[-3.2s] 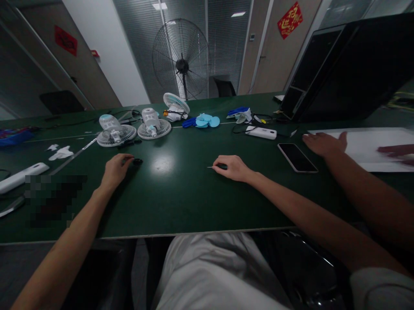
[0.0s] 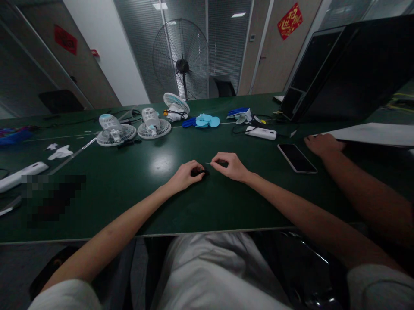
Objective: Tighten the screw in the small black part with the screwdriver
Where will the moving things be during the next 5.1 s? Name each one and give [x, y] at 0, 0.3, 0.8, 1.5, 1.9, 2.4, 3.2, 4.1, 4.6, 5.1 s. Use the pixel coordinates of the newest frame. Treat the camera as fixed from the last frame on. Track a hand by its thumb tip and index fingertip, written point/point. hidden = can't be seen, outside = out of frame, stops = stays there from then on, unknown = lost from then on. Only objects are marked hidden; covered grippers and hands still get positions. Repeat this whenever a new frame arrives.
small black part: [201, 172] [200, 172] [180, 172] [131, 159] stops
left hand: [204, 175]/[205, 172] [204, 175]/[206, 172] [180, 175]/[183, 172] [131, 162]/[126, 158] [124, 165]/[123, 165] [119, 166]/[119, 161] [124, 156]/[124, 154] [133, 157]/[133, 155] stops

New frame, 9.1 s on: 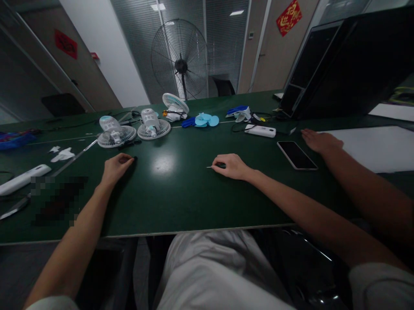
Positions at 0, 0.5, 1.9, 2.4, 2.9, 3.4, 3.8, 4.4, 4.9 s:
small black part: [134, 159] [134, 160] [134, 159] [134, 159] [134, 159] [159, 162] [201, 179] [198, 176] [197, 176]
left hand: [134, 160]/[131, 159] [133, 161]/[131, 159] [133, 161]/[132, 158] [134, 160]/[131, 156] [134, 161]/[133, 158] [158, 165]/[159, 161] [201, 183]/[205, 179] [198, 180]/[199, 177] [199, 180]/[199, 177]

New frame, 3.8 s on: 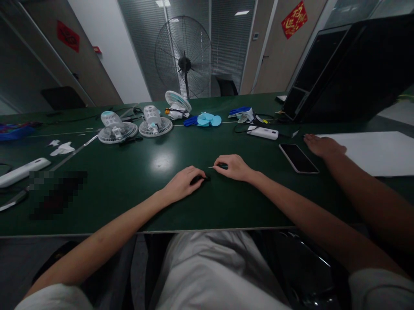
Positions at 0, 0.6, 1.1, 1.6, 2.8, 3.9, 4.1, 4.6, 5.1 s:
small black part: [202, 178] [199, 175] [199, 175] [199, 175] [190, 173] [141, 156] [140, 156] [139, 157] [143, 156]
left hand: [203, 182]/[207, 179] [200, 179]/[200, 176] [200, 179]/[200, 177] [201, 179]/[200, 176] [190, 176]/[191, 173] [140, 159]/[137, 157] [138, 159]/[135, 158] [136, 159]/[135, 156] [141, 160]/[139, 156]

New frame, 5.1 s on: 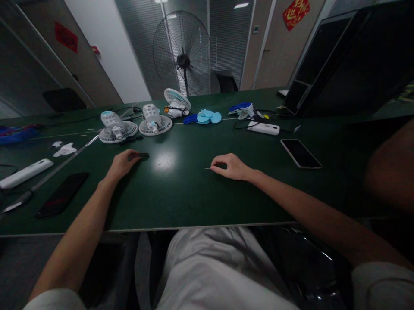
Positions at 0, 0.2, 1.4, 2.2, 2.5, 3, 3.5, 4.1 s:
left hand: [141, 159]/[139, 155] [141, 158]/[140, 155] [131, 153]/[133, 151] [132, 155]/[133, 152] [132, 154]/[133, 152] [134, 155]/[135, 152] [145, 155]/[144, 153] [145, 158]/[145, 153]

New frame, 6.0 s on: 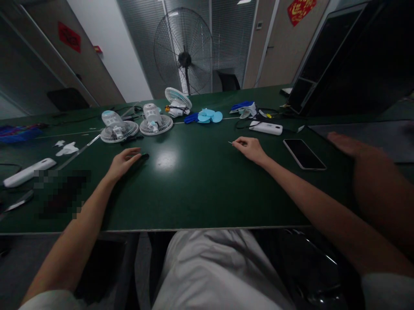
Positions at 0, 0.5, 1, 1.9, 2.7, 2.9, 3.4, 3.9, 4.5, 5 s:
small black part: [145, 157] [145, 157] [144, 157] [204, 178] [202, 176] [202, 177] [192, 179] [144, 156] stops
small black-handled screwdriver: [239, 143] [239, 146] [239, 147] [224, 168] [222, 164] [226, 156] [225, 161] stops
left hand: [142, 156]/[141, 150] [143, 157]/[146, 155] [143, 157]/[141, 153] [207, 182]/[211, 170] [202, 180]/[202, 178] [202, 180]/[203, 178] [190, 182]/[194, 179] [143, 159]/[142, 156] [136, 160]/[134, 160] [140, 153]/[139, 150]
right hand: [233, 143]/[233, 146] [233, 146]/[233, 149] [233, 147]/[233, 149] [218, 172]/[216, 172] [216, 167]/[214, 168] [219, 158]/[216, 158] [219, 164]/[217, 164] stops

